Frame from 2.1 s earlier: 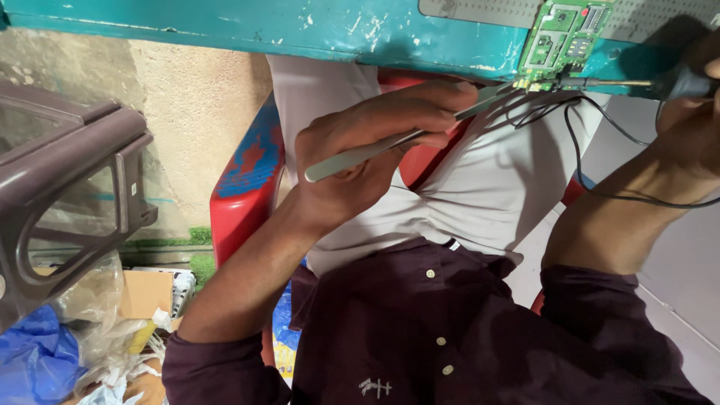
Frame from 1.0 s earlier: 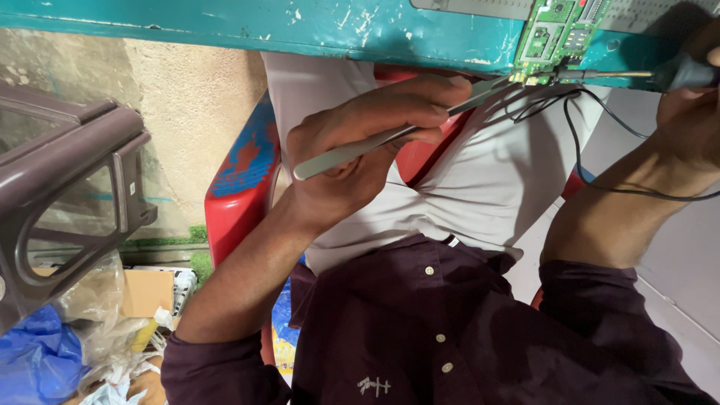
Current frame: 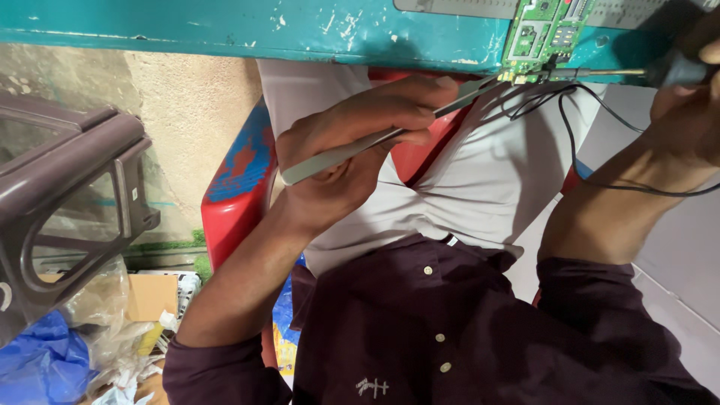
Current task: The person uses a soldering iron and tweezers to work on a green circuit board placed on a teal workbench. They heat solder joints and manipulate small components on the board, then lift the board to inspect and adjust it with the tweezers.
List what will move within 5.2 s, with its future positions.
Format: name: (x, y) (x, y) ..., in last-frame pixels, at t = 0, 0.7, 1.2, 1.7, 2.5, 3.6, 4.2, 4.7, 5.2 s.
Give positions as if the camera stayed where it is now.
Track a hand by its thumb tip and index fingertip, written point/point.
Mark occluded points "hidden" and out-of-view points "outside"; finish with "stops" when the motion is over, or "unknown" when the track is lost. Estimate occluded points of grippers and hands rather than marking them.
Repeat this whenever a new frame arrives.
yellow-handled soldering iron: (671, 72) (673, 80) (667, 78) (666, 79) (668, 79) (632, 114) (624, 103) (626, 94) (624, 92)
left hand: (406, 122)/(425, 112) (405, 132)/(417, 129) (401, 136)/(418, 131) (395, 139)/(420, 123) (399, 126)/(417, 117) (384, 131)/(407, 124) (384, 125)/(404, 113) (383, 120)/(409, 105) (393, 117)/(405, 104)
right hand: (703, 48)/(691, 41) (719, 63)/(682, 64) outside/(689, 54) (719, 69)/(683, 60) (708, 40)/(683, 39) (684, 124)/(667, 108) (670, 123)/(656, 98) (670, 116)/(656, 89) (665, 108)/(657, 86)

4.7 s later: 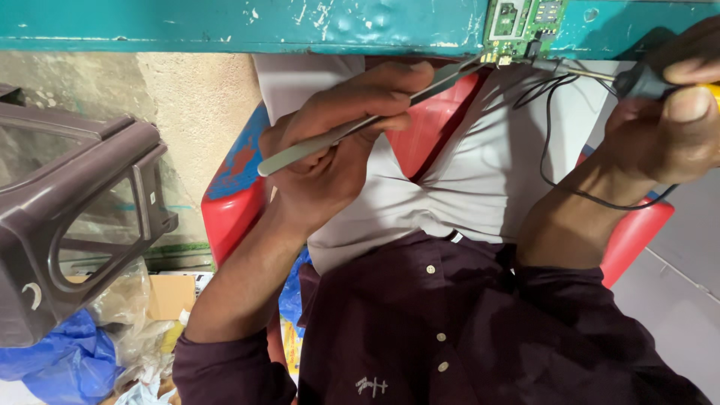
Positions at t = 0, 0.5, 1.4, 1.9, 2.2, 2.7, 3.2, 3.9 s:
metal tweezers: (370, 118) (371, 116) (374, 122) (400, 119) (412, 115) (404, 128) stops
yellow-handled soldering iron: (638, 82) (636, 80) (624, 114) (605, 170) (594, 151) (554, 171) (549, 163) (545, 166)
green circuit board: (524, 24) (524, 24) (524, 24) (532, 32) (541, 35) (531, 47) stops
left hand: (376, 114)/(397, 96) (385, 110)/(393, 95) (381, 116)/(398, 98) (415, 120)/(425, 102) (429, 117)/(438, 92) (420, 131)/(424, 112) (424, 131)/(427, 109) (427, 131)/(428, 105)
right hand: (686, 103)/(672, 76) (680, 95)/(672, 73) (661, 140)/(662, 113) (596, 215)/(640, 177) (584, 188)/(623, 163) (546, 191)/(579, 180) (536, 183)/(565, 174) (532, 186)/(561, 177)

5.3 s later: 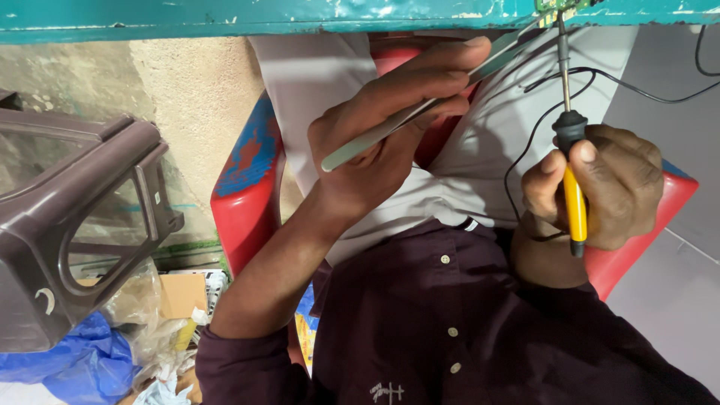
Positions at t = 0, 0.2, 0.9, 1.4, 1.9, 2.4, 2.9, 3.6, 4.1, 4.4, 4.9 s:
yellow-handled soldering iron: (570, 129) (572, 134) (569, 134) (569, 136) (555, 134) (558, 134) (572, 140) (570, 133) (573, 130) (577, 128) outside
left hand: (450, 107)/(456, 78) (449, 103)/(455, 78) (454, 106)/(457, 71) (452, 101)/(458, 70) (453, 106)/(459, 71) (449, 102)/(456, 71) (451, 103)/(455, 71) (447, 107)/(454, 74) (451, 107)/(455, 73) (449, 105)/(455, 71) (434, 99)/(448, 70)
right hand: (556, 148)/(583, 144) (558, 151)/(585, 147) (554, 153)/(580, 150) (553, 153)/(581, 151) (537, 151)/(566, 149) (542, 150)/(572, 151) (551, 161)/(584, 157) (552, 155)/(587, 149) (556, 151)/(591, 144) (562, 154)/(596, 147) outside

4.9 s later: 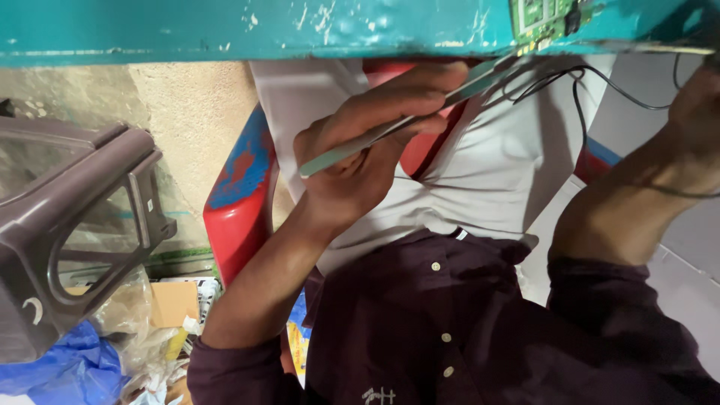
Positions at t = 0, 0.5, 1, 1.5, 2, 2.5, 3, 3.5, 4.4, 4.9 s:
metal tweezers: (409, 118) (408, 129) (406, 131) (404, 134) (403, 127) (393, 104) (396, 101) (397, 99) (398, 101) (393, 89)
yellow-handled soldering iron: (700, 51) (716, 56) (716, 59) (703, 60) (697, 51) (692, 45) (685, 27) (685, 21) (680, 13) (675, 3)
green circuit board: (547, 19) (547, 19) (547, 19) (547, 19) (547, 19) (567, 3) (569, 2) (577, 9) (572, 13) (565, 27)
left hand: (421, 118)/(433, 93) (433, 129)/(439, 108) (437, 134)/(440, 102) (434, 133)/(439, 105) (424, 117)/(427, 91) (417, 98)/(417, 81) (417, 99)/(418, 83) (414, 99)/(415, 91) (414, 98)/(414, 91) (405, 79)/(409, 90)
right hand: (710, 46)/(696, 48) outside/(716, 22) outside/(717, 29) (715, 26)/(714, 18) outside/(703, 36) outside/(708, 22) outside/(719, 8) outside outside/(713, 1) outside

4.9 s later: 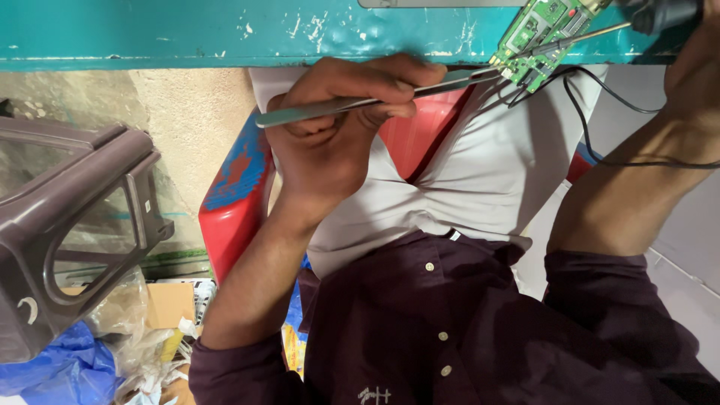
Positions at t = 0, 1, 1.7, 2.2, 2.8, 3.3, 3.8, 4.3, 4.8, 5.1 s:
metal tweezers: (379, 99) (377, 99) (379, 99) (378, 100) (381, 103) (381, 104) (384, 106) (399, 106) (438, 104) (438, 108)
yellow-handled soldering iron: (652, 16) (645, 18) (647, 19) (647, 19) (631, 31) (625, 38) (621, 55) (596, 166) (613, 159) (610, 153)
green circuit board: (544, 28) (544, 28) (544, 28) (544, 28) (544, 28) (544, 28) (544, 28) (544, 52) (568, 46) outside
left hand: (391, 89)/(393, 100) (388, 94)/(392, 101) (398, 97)/(395, 103) (399, 98)/(393, 104) (400, 100)/(396, 103) (394, 99)/(393, 103) (394, 100)/(395, 100) (413, 109)/(407, 102) (453, 111)/(451, 94) (448, 114)/(448, 103)
right hand: (707, 13)/(684, 12) (701, 21)/(683, 15) (693, 28)/(674, 19) (692, 30)/(674, 19) (686, 39)/(668, 25) (686, 35)/(668, 18) (662, 64)/(654, 41) (602, 204)/(638, 168) (615, 188)/(646, 163) (612, 180)/(643, 157)

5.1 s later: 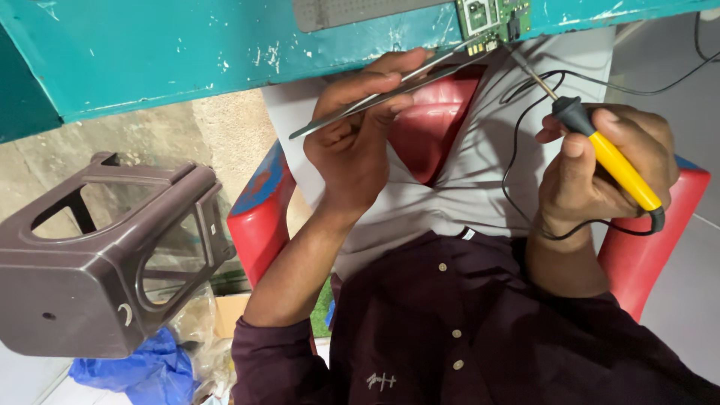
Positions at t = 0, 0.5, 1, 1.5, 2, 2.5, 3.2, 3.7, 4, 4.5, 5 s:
metal tweezers: (386, 96) (381, 85) (385, 70) (372, 91) (362, 82) (363, 90) (372, 94) (371, 91) stops
yellow-handled soldering iron: (571, 115) (556, 102) (558, 101) (548, 117) (537, 112) (536, 103) (534, 112) (537, 116) (548, 120) (550, 120) (510, 126)
left hand: (399, 100)/(391, 90) (395, 93)/(389, 78) (404, 74)/(397, 47) (402, 87)/(392, 54) (376, 84)/(372, 65) (380, 94)/(380, 71) (383, 94)/(385, 72) stops
right hand: (576, 140)/(609, 114) (560, 123)/(582, 106) (555, 113)/(581, 99) (544, 129)/(570, 114) (537, 130)/(559, 113) (537, 132)/(561, 103) (536, 135)/(559, 112) (538, 133)/(561, 117) (550, 136)/(576, 123) (551, 138)/(575, 122) (503, 140)/(527, 136)

